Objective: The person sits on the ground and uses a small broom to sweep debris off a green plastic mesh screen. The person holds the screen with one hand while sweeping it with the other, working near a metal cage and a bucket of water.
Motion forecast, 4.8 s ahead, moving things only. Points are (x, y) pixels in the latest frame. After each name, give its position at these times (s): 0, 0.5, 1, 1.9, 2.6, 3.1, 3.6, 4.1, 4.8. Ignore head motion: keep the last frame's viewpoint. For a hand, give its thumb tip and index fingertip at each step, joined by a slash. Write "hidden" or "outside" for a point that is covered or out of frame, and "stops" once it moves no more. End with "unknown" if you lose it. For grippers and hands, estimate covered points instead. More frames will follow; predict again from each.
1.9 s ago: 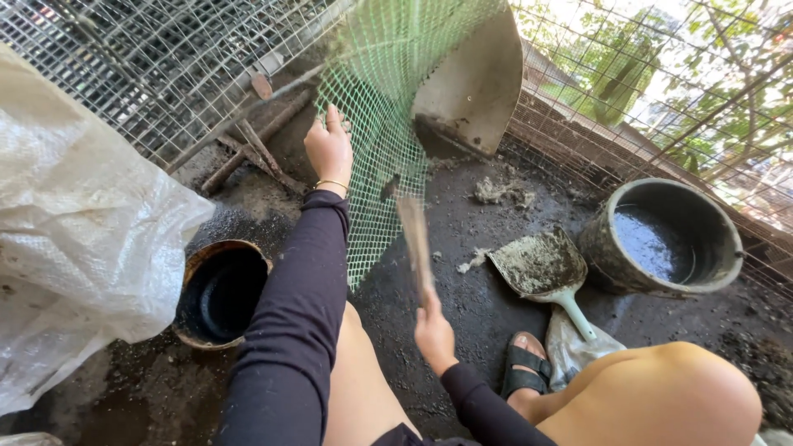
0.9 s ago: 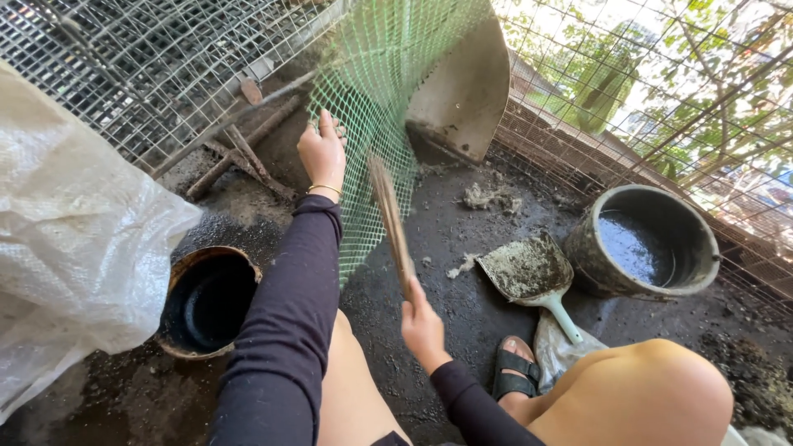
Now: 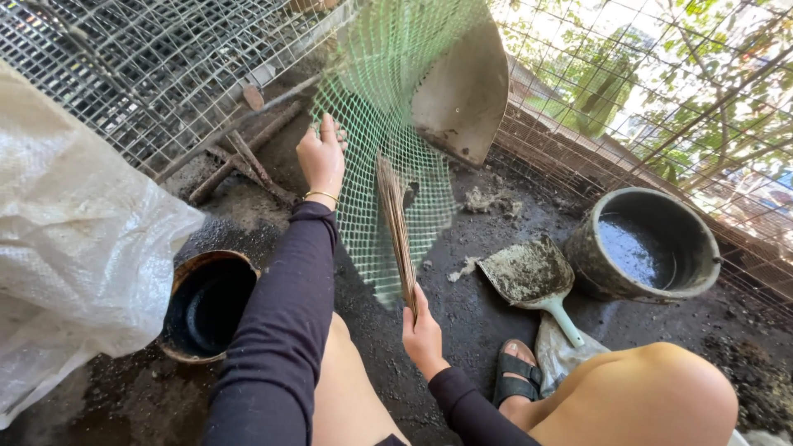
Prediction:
green plastic mesh screen: (387, 124) (355, 129) (325, 116) (310, 98) (338, 107) (340, 117) (347, 119) (358, 129) (351, 132)
small stick broom: (398, 233) (417, 251) (439, 282) (384, 252) (496, 227) (453, 248) (462, 257) (507, 255) (468, 302)
left hand: (326, 114)/(341, 128) (307, 111)/(316, 120) (267, 108)/(254, 106) (225, 107)/(236, 115) (278, 100)/(286, 111) (281, 102)/(288, 116) (286, 99)/(296, 113) (292, 102)/(303, 118) (285, 101)/(297, 116)
right hand: (404, 312)/(417, 284) (431, 322)/(440, 296) (459, 345)/(464, 318) (409, 304)/(408, 279) (476, 281)/(492, 266) (467, 300)/(469, 278) (475, 322)/(480, 299) (529, 308)/(532, 285) (512, 335)/(506, 323)

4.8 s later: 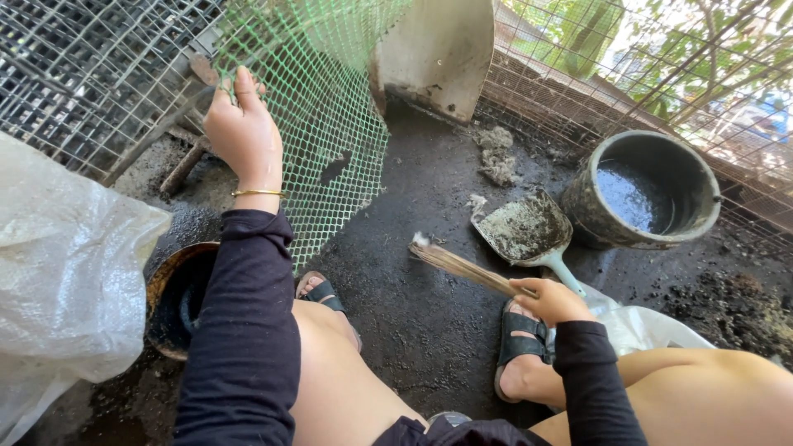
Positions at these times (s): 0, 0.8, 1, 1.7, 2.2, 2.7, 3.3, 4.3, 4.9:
green plastic mesh screen: (322, 99) (298, 78) (292, 75) (302, 79) (368, 99) (382, 94) (387, 135) (374, 134) (372, 143)
small stick broom: (468, 269) (425, 231) (383, 249) (408, 200) (483, 194) (480, 203) (487, 194) (451, 226) (434, 230)
left hand: (238, 70)/(258, 87) (202, 75)/(216, 82) (202, 73)/(217, 80) (210, 85)/(227, 93) (299, 91)/(312, 101) (310, 110)/(320, 119) (324, 107)/(328, 125) (330, 110)/(323, 123) (336, 110)/(329, 118)
right hand: (516, 298)/(509, 285) (463, 276)/(462, 259) (416, 293)/(413, 275) (427, 245)/(429, 231) (476, 255)/(486, 240) (481, 251)/(489, 239) (478, 246)/(491, 230) (463, 286)/(464, 263) (451, 285)/(449, 259)

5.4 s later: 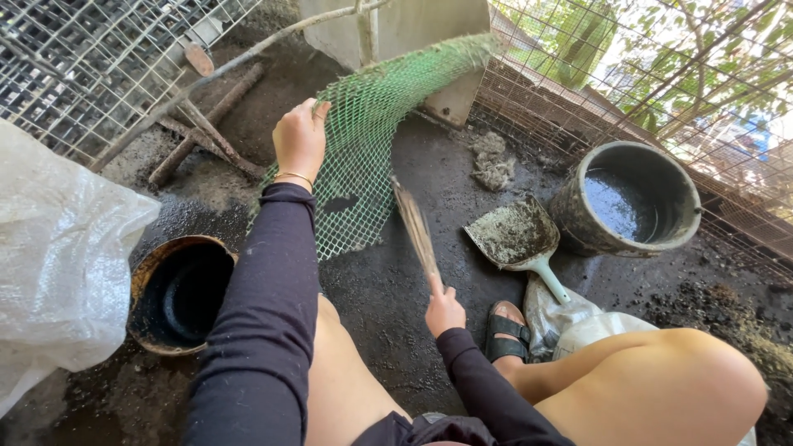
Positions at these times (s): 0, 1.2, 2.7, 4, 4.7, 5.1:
green plastic mesh screen: (365, 134) (353, 138) (317, 158) (300, 194) (294, 193) (280, 195)
small stick broom: (418, 235) (477, 193) (462, 245) (510, 234) (491, 237) (476, 231)
left hand: (327, 101)/(320, 113) (323, 104)/(318, 117) (295, 118)/(284, 123) (281, 157)/(272, 161) (261, 156)/(252, 165) (250, 153)/(241, 159)
right hand: (432, 297)/(431, 272) (478, 243)/(491, 230) (472, 276)/(465, 285) (527, 269)/(531, 258) (510, 267)/(511, 255) (489, 260)/(492, 252)

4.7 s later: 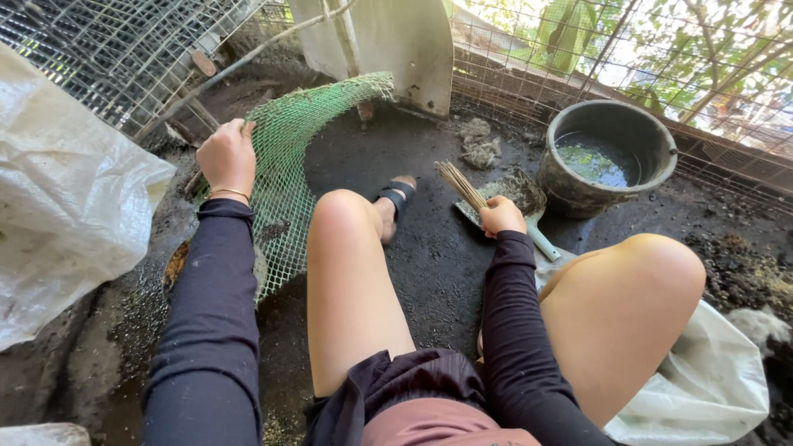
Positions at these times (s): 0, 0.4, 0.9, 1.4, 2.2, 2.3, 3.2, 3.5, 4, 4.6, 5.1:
green plastic mesh screen: (283, 155) (270, 154) (323, 122) (347, 131) (314, 158) (311, 158) (320, 154) (319, 153) (315, 153) (319, 160) (323, 136)
small stick broom: (465, 188) (453, 187) (444, 200) (458, 206) (457, 219) (459, 221) (478, 191) (469, 197) (457, 196) stops
left hand: (252, 122)/(247, 132) (242, 119)/(237, 126) (310, 87)/(305, 95) (341, 104)/(340, 112) (301, 122)/(305, 123) (301, 123)/(304, 124) (313, 122)/(316, 123) (317, 121)/(314, 125) (312, 123)/(308, 124) (317, 130)/(316, 127) (307, 95)/(304, 102)
right hand: (483, 211)/(488, 205) (467, 210)/(473, 206) (464, 235)/(465, 223) (483, 235)/(481, 233) (475, 249)/(477, 242) (476, 250)/(479, 243) (499, 218)/(502, 208) (488, 220)/(494, 211) (474, 218)/(481, 210) (483, 221)/(488, 216) (491, 223)/(485, 211)

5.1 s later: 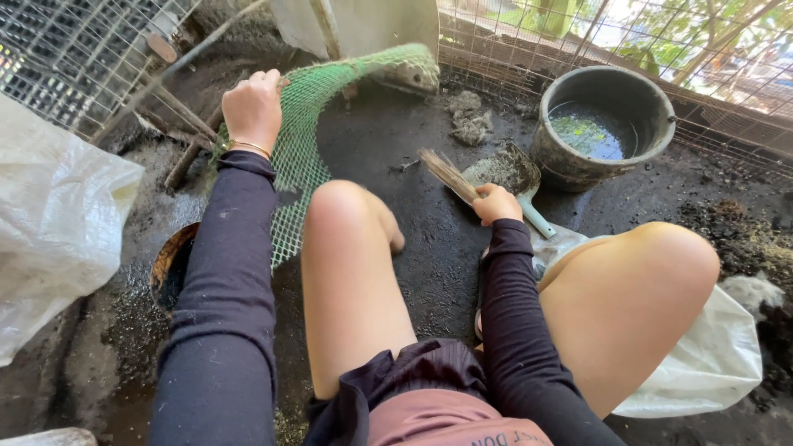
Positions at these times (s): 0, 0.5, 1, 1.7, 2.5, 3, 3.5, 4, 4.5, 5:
green plastic mesh screen: (300, 121) (315, 82) (322, 97) (311, 95) (319, 91) (306, 76) (327, 86) (336, 104) (337, 112) (329, 114)
small stick broom: (451, 178) (416, 185) (442, 161) (431, 188) (467, 142) (386, 183) (392, 199) (408, 188) (414, 187) (407, 186)
left hand: (278, 77)/(275, 85) (282, 48)/(278, 48) (288, 61)/(284, 64) (277, 54)/(273, 59) (275, 49)/(278, 71) (259, 56)/(270, 67) (290, 88)/(297, 96) (290, 111)/(290, 117) (298, 105)/(290, 111) (296, 100)/(291, 87)
right hand: (482, 205)/(475, 191) (451, 206)/(444, 200) (473, 192)/(470, 177) (469, 214)/(465, 203) (488, 177)/(491, 173) (414, 223)/(415, 205) (417, 238)/(414, 221) (432, 221)/(434, 209) (438, 221)/(439, 212) (433, 221)/(433, 210)

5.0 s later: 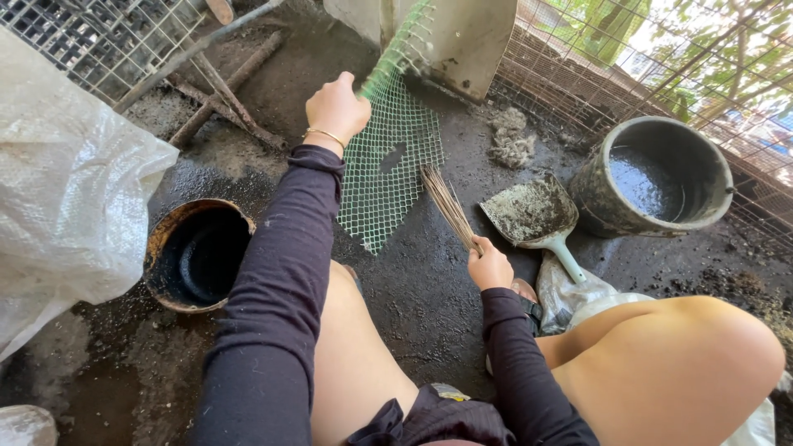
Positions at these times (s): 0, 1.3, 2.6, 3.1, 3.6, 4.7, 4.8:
green plastic mesh screen: (390, 118) (394, 121) (408, 112) (411, 114) stops
small stick broom: (451, 208) (425, 187) (433, 189) (451, 203) (456, 182) (462, 181) (448, 181)
left hand: (358, 96)/(353, 79) (353, 100)/(363, 75) (370, 96)/(377, 73) (366, 95)/(373, 71) (381, 93)/(389, 71) stops
right hand: (474, 251)/(473, 239) (439, 230)/(445, 217) (451, 226)/(453, 216) (480, 229)/(476, 222) (468, 221)/(474, 210) (476, 221)/(484, 208) (460, 225)/(470, 212)

